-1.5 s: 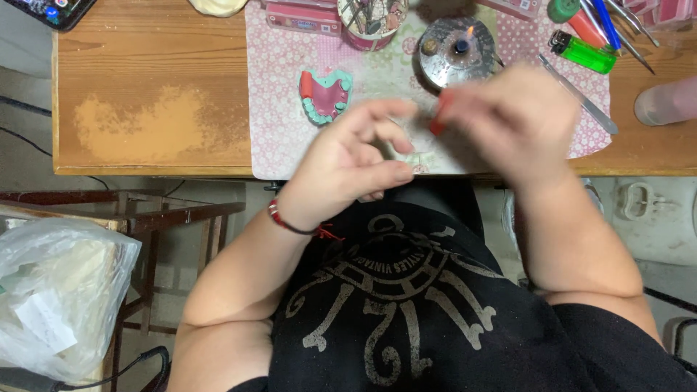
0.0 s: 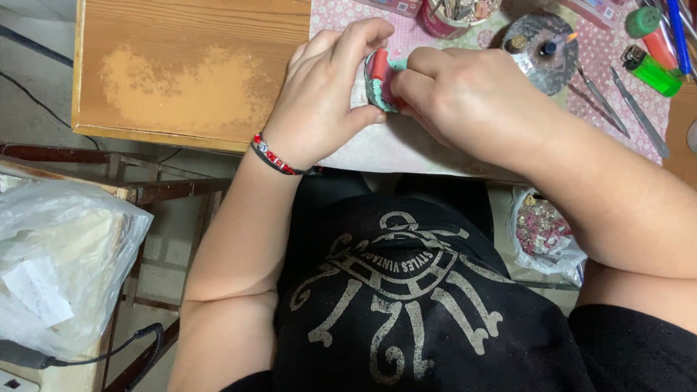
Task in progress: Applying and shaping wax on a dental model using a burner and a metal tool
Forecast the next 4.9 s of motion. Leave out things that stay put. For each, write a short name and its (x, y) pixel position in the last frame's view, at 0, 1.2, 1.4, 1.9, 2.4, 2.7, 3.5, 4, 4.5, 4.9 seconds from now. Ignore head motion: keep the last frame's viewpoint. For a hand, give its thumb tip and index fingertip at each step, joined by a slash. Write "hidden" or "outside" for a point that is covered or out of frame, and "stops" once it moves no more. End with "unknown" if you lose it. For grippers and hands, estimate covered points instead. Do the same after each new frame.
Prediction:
green dental model with pink plate: (383, 82) (386, 83) (386, 82) (390, 81) (391, 81) (391, 82) (400, 82) stops
flat red wax strip: (509, 125) (509, 125) (509, 125) (509, 125) (509, 125) (509, 125) (509, 125) (509, 125) (539, 135) (539, 134)
left hand: (379, 120)/(386, 36) (384, 125)/(379, 35) (383, 124)/(379, 35) (385, 124)/(379, 39) (384, 124)/(380, 38) (385, 126)/(378, 39) (370, 107)/(406, 29) (517, 147)/(498, 125) (534, 140)/(526, 137) (534, 141)/(524, 142)
right hand: (401, 99)/(410, 90) (405, 112)/(393, 78) (399, 119)/(398, 90) (396, 111)/(397, 98) (396, 103)/(400, 99) (398, 102)/(400, 100) (610, 108)/(626, 106) (611, 124)/(620, 106) (666, 126)/(656, 110) (647, 144)/(642, 120)

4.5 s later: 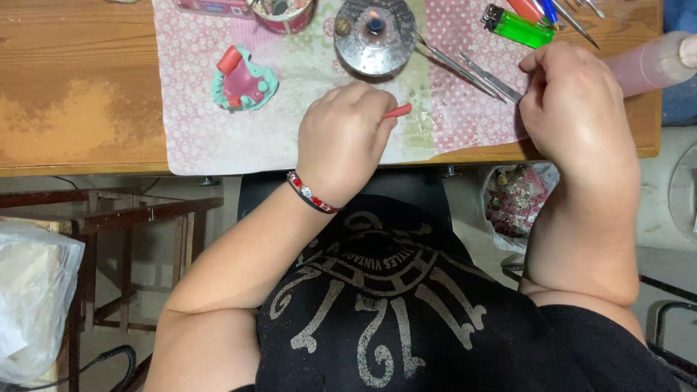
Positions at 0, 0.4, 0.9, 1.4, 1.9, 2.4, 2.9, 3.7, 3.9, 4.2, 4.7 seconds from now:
flat red wax strip: (397, 111) (398, 111) (401, 105) (402, 104) (402, 103) (401, 104) (392, 111) (445, 74) (461, 64) outside outside
flat steel scalpel: (495, 83) (494, 83) (523, 73) (414, 116) (410, 113) (407, 109) (403, 102) (518, 70) stops
left hand: (394, 117)/(383, 116) (394, 118)/(384, 121) (398, 116)/(378, 122) (404, 108)/(375, 124) (405, 104)/(375, 120) (406, 103)/(376, 120) (396, 111)/(381, 121) (416, 137)/(407, 125) (400, 144)/(395, 113) (377, 146)/(336, 155) (362, 134)/(320, 157)
right hand: (542, 81)/(531, 66) (531, 103)/(524, 79) (543, 95)/(544, 69) (440, 145)/(421, 113) (443, 153)/(418, 111) (432, 153)/(415, 111) (442, 152)/(417, 103) (412, 139)/(412, 127) (450, 69)/(455, 57) outside outside

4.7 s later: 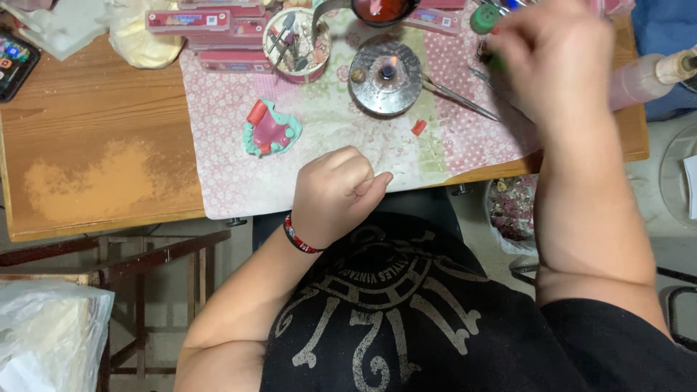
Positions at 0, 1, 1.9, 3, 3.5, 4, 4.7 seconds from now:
flat red wax strip: (541, 8) (510, 26) stops
small red wax square: (418, 127) (381, 162) hidden (361, 131) (361, 133) (356, 139) (386, 66)
double-ended metal wax carver: (462, 100) (462, 100) (462, 100) (459, 93) (446, 130) (438, 139) (464, 78)
left hand: (385, 169)/(350, 194) (382, 172)/(382, 160) (388, 163)/(388, 154) (364, 142)/(367, 120) (359, 143)/(365, 122) (357, 145)/(363, 128) (361, 155)/(336, 129)
right hand: (495, 33)/(499, 31) (381, 172)/(375, 152) (376, 163)/(376, 151) (464, 99)/(476, 100) (418, 128)/(428, 125) (402, 138)/(416, 134) (434, 73)/(455, 68)

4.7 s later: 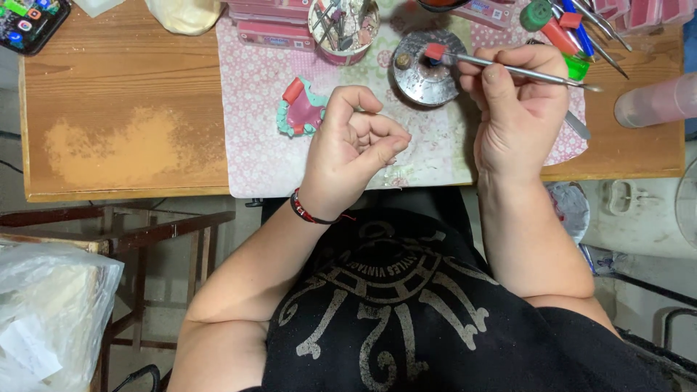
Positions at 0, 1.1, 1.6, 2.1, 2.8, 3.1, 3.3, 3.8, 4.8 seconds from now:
small red wax square: (435, 51) (444, 67) (411, 126) (403, 135) (392, 132) (395, 133) (399, 133) (405, 140) hidden
double-ended metal wax carver: (517, 71) (523, 78) (496, 111) (486, 114) (513, 88) (497, 91) (511, 98) stops
left hand: (401, 142)/(377, 112) (407, 147)/(380, 115) (412, 152)/(395, 99) (411, 147)/(402, 121) (400, 138)/(393, 125) (403, 138)/(396, 126) (407, 142)/(401, 123) (413, 153)/(413, 124) (414, 162)/(413, 151)
right hand: (488, 62)/(511, 59) (524, 62)/(523, 83) (477, 117)/(485, 109) (469, 120)/(475, 113) (525, 97)/(522, 89) (506, 99)/(508, 87) (477, 115)/(496, 89) (408, 141)/(405, 133) (407, 155)/(408, 143)

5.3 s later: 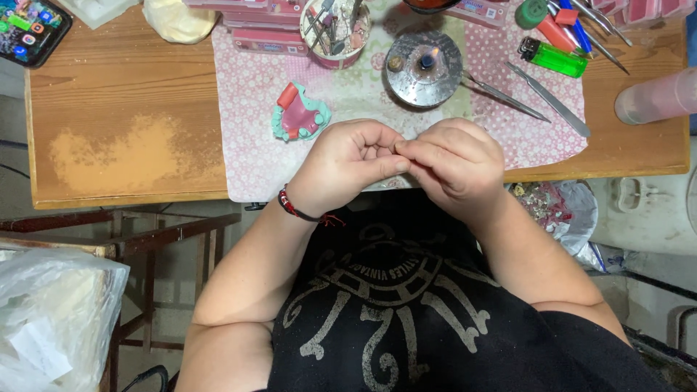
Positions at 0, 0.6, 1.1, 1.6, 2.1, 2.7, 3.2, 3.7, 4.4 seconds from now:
small red wax square: hidden hidden hidden hidden hidden (402, 153) (403, 157) (409, 165) hidden

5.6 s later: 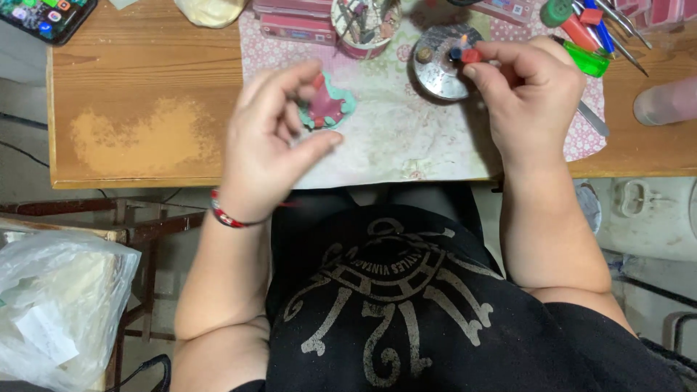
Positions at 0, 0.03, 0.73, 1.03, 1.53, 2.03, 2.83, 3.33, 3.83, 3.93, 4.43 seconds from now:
small red wax square: (470, 56) (469, 54) (346, 112) (338, 116) (342, 115) (431, 132) (466, 127) stops
flat steel scalpel: (591, 118) (591, 118) (591, 118) (591, 118) (591, 118) (591, 118) (575, 90) (606, 89) (506, 145) (492, 144) (483, 140)
left hand: (343, 141)/(318, 69) (331, 137)/(305, 61) (323, 132)/(312, 83) (320, 126)/(312, 115) (314, 126)/(310, 119) (434, 138)/(422, 126) (464, 132)/(458, 129) (470, 126)/(457, 132) (468, 127)/(452, 136) stops
right hand: (467, 61)/(478, 51) (467, 58)/(478, 47) (344, 107)/(343, 108) (335, 110)/(335, 104) (341, 113)/(346, 105) (431, 133)/(435, 121) (614, 110)/(600, 88) (626, 120)/(625, 100) (515, 163)/(514, 149) (501, 165)/(497, 139) (502, 162)/(492, 143)

